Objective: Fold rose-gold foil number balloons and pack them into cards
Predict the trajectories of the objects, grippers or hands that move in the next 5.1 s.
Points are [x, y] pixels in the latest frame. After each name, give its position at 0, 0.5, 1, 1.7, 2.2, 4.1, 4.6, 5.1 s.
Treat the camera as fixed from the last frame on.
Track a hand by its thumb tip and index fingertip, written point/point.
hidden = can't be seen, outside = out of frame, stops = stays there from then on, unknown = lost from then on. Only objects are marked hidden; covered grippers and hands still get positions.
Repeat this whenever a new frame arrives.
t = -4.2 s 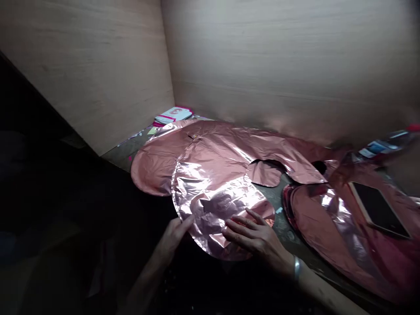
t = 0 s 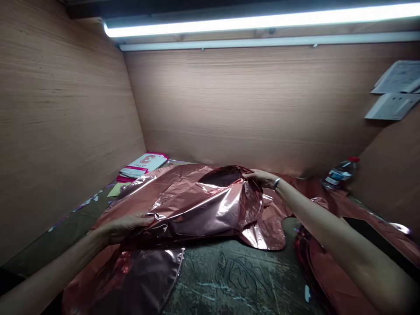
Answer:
rose-gold foil number balloon: [200, 206] [197, 206] [204, 212] [212, 213] [216, 217] [205, 226] [207, 236] [212, 233]
left hand: [156, 220]/[161, 222] [159, 221]/[157, 222] [157, 226]/[148, 226] [215, 219]/[211, 203] [219, 259]/[216, 222] [163, 204]/[176, 217] [168, 233]/[169, 232] [177, 220]/[168, 205]

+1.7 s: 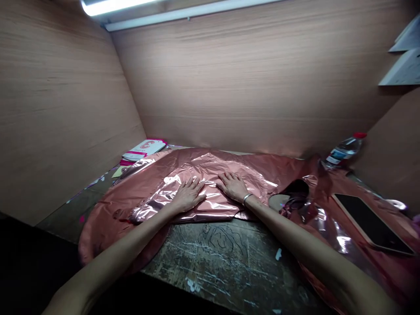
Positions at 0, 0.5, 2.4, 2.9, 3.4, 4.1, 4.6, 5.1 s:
rose-gold foil number balloon: [203, 191] [204, 193] [192, 199] [193, 208] [198, 206] [213, 207] [215, 209] [206, 193]
left hand: [204, 196]/[203, 183] [203, 226]/[204, 198] [155, 181]/[167, 193] [159, 205]/[160, 204] [165, 193]/[159, 182] [195, 226]/[209, 207] [200, 218]/[203, 219] unknown
right hand: [216, 184]/[218, 175] [217, 183]/[218, 173] [223, 204]/[227, 208] [231, 209]/[236, 206] [232, 212]/[223, 198] [231, 221]/[223, 197] [234, 222]/[230, 226] [230, 192]/[234, 190]

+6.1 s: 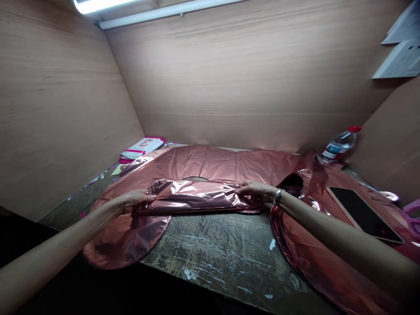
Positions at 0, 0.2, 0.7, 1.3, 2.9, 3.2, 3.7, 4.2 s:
rose-gold foil number balloon: [199, 197] [199, 196] [206, 196] [209, 192] [215, 225] [214, 227] [218, 216] [217, 230]
left hand: [159, 199]/[151, 201] [159, 199]/[151, 201] [212, 218]/[207, 192] [200, 197]/[207, 195] [208, 205]/[217, 202] [206, 224]/[215, 208] [208, 230]/[214, 223] [208, 243]/[218, 230]
right hand: [234, 195]/[239, 193] [232, 194]/[238, 192] [232, 193]/[240, 193] [247, 182]/[246, 178] [228, 211]/[217, 208] [226, 234]/[211, 222] [223, 236]/[220, 229] [228, 244]/[216, 230]

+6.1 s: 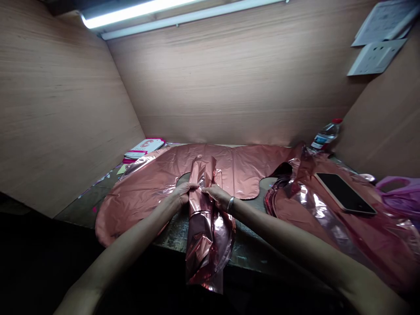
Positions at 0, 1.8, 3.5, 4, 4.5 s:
rose-gold foil number balloon: [206, 214] [211, 203] [222, 204] [225, 209] [225, 209]
left hand: [200, 181]/[200, 178] [185, 185]/[182, 183] [212, 184]/[204, 175] [220, 197]/[213, 183] [215, 201]/[210, 188]
right hand: [199, 189]/[201, 188] [203, 184]/[209, 186] [208, 174]/[205, 182] [208, 186]/[208, 183] [216, 185]/[211, 180]

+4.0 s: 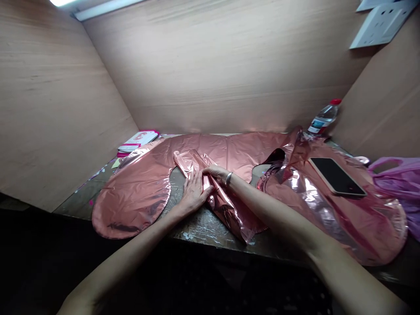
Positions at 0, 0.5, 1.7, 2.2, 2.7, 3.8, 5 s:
rose-gold foil number balloon: [218, 197] [218, 197] [228, 187] [225, 184] [222, 192] [197, 188] [191, 183]
left hand: [212, 186]/[206, 173] [207, 190]/[202, 177] [205, 170]/[203, 168] [195, 167]/[201, 171] [198, 170]/[200, 167] [162, 202]/[171, 196] [198, 198]/[198, 190]
right hand: [201, 176]/[201, 173] [209, 175]/[205, 170] [206, 167]/[206, 176] [216, 166]/[213, 171] unknown

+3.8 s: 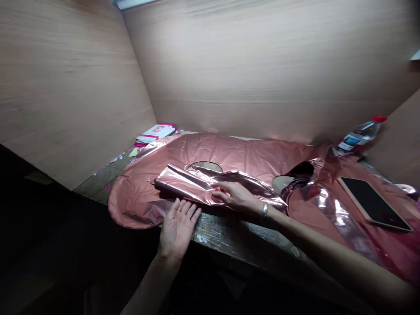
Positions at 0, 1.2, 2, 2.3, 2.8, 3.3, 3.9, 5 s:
rose-gold foil number balloon: [213, 190] [211, 184] [217, 207] [218, 206] [224, 209] [232, 213] [233, 214] [228, 213]
left hand: [179, 199]/[186, 194] [215, 201]/[218, 193] [210, 232]/[207, 217] [208, 224]/[203, 217] [198, 238]/[206, 239] [224, 274]/[222, 250] [212, 199]/[207, 194] [207, 197]/[196, 198]
right hand: [213, 195]/[211, 187] [222, 196]/[222, 197] [237, 238]/[234, 219] [236, 234]/[234, 215] [261, 242]/[254, 240] [248, 257]/[234, 243] [246, 270]/[230, 253] [267, 180]/[260, 171]

